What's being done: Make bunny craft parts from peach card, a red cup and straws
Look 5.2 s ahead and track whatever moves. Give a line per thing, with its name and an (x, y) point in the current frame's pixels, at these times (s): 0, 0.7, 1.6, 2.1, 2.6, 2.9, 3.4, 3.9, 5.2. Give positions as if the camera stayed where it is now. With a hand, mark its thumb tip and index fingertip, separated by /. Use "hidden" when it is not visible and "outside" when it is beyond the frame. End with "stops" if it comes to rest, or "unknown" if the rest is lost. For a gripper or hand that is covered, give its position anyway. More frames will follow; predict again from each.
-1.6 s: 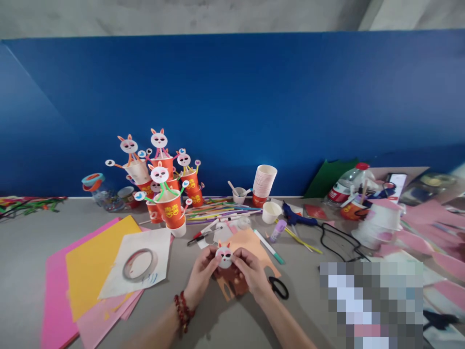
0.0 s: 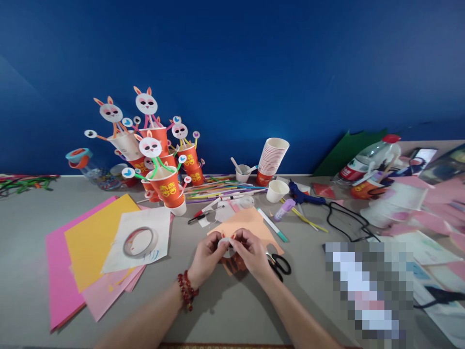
paper bunny head with peach ears: (227, 246) (225, 244) (230, 239) (236, 233) (231, 236) (229, 238) (229, 238) (227, 238) (227, 234)
left hand: (229, 240)/(225, 247) (227, 239)/(225, 245) (220, 234)/(220, 234) (213, 229)/(211, 247) (228, 245)/(224, 225) (229, 246)/(223, 227) (226, 244)/(224, 230) (224, 240)/(224, 238) (221, 235)/(224, 235)
right hand: (231, 239)/(234, 243) (230, 240)/(233, 243) (237, 234)/(240, 241) (243, 229)/(245, 236) (239, 233)/(241, 240) (236, 234)/(239, 242) (235, 234)/(238, 242) (235, 238)/(238, 246) (273, 224)/(274, 236)

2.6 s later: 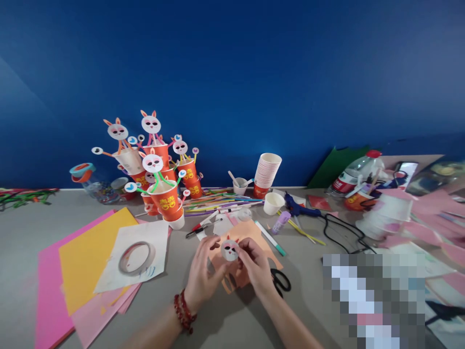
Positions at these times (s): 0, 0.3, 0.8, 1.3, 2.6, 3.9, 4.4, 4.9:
blue hot glue gun: (299, 209) (299, 209) (299, 209) (299, 209) (299, 209) (299, 201) (335, 186) (352, 234)
left hand: (226, 260)/(222, 238) (227, 260)/(221, 240) (224, 258)/(222, 243) (222, 254)/(221, 252) (219, 249)/(221, 249) (224, 252)/(225, 249) (224, 252)/(225, 250) (225, 252)/(228, 254)
right hand: (237, 246)/(239, 254) (234, 248)/(237, 256) (233, 248)/(235, 256) (233, 251)/(235, 260) (269, 236)/(270, 249) (303, 197)/(301, 193) (329, 184)/(324, 181) (311, 240)/(313, 230)

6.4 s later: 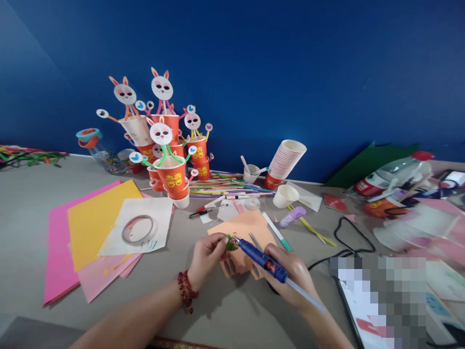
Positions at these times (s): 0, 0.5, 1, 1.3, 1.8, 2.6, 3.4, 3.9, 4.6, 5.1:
paper bunny head with peach ears: (231, 242) (231, 242) (231, 242) (231, 242) (231, 242) (231, 241) (230, 241) (231, 241) (225, 235) (225, 235)
blue hot glue gun: (262, 260) (263, 259) (263, 260) (263, 260) (262, 260) (265, 260) (264, 260) (264, 262) (305, 224) (329, 202)
left hand: (230, 237)/(231, 247) (230, 238)/(231, 247) (229, 238)/(232, 246) (229, 238)/(231, 247) (229, 238)/(231, 248) (228, 236)/(231, 246) (228, 237)/(231, 246) (228, 237)/(230, 247) (219, 232)/(221, 232) (221, 232)/(223, 233)

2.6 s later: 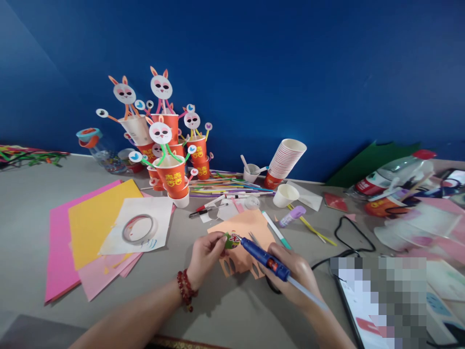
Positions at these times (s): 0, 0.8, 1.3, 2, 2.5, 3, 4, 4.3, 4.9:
paper bunny head with peach ears: (231, 240) (230, 240) (231, 241) (225, 234) (225, 234) (226, 235) (231, 250) (233, 252) (231, 254)
blue hot glue gun: (264, 259) (264, 259) (263, 261) (304, 224) (329, 201) (319, 207) stops
left hand: (228, 235)/(231, 245) (228, 236)/(231, 245) (228, 236)/(230, 247) (219, 232)/(221, 231) (221, 231)/(223, 232) (221, 231)/(223, 235) (226, 240)/(223, 244) (227, 242)/(224, 246) (225, 243)/(223, 247)

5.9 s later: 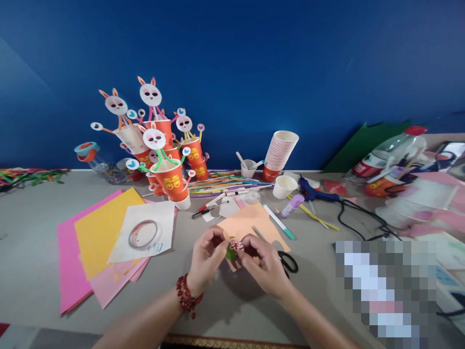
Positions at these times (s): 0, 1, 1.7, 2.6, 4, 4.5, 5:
paper bunny head with peach ears: (234, 250) (234, 245) (237, 241) (236, 238) (234, 250) (246, 253) (233, 256)
left hand: (228, 240)/(227, 243) (223, 235)/(225, 236) (227, 241)/(228, 243) (229, 240)/(227, 243) (232, 249)/(234, 258) (237, 251)/(240, 257) (236, 252)/(238, 261)
right hand: (241, 251)/(246, 259) (243, 245)/(249, 254) (243, 241)/(251, 251) (241, 244)/(246, 249) (237, 252)/(236, 250) (241, 249)/(241, 250) (239, 251)/(242, 254)

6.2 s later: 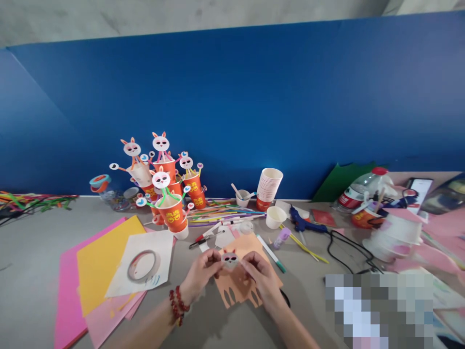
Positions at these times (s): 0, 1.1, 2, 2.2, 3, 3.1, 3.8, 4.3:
paper bunny head with peach ears: (230, 260) (231, 250) stops
red paper cup: (272, 177) (272, 177) (272, 177) (272, 177) (271, 177) (270, 177) (274, 171) (217, 280)
left hand: (227, 260)/(222, 265) (218, 255)/(222, 257) (214, 279)/(221, 276) (214, 283)/(221, 274) (214, 282)/(222, 282) (214, 283)/(222, 283) (213, 280)/(221, 280) (220, 287)/(228, 274)
right hand: (243, 259)/(247, 266) (252, 250)/(254, 261) (247, 255)/(250, 263) (246, 254)/(250, 263) (270, 179)/(271, 179) (268, 180)/(270, 176) (276, 166)/(280, 171) (231, 267)/(228, 274)

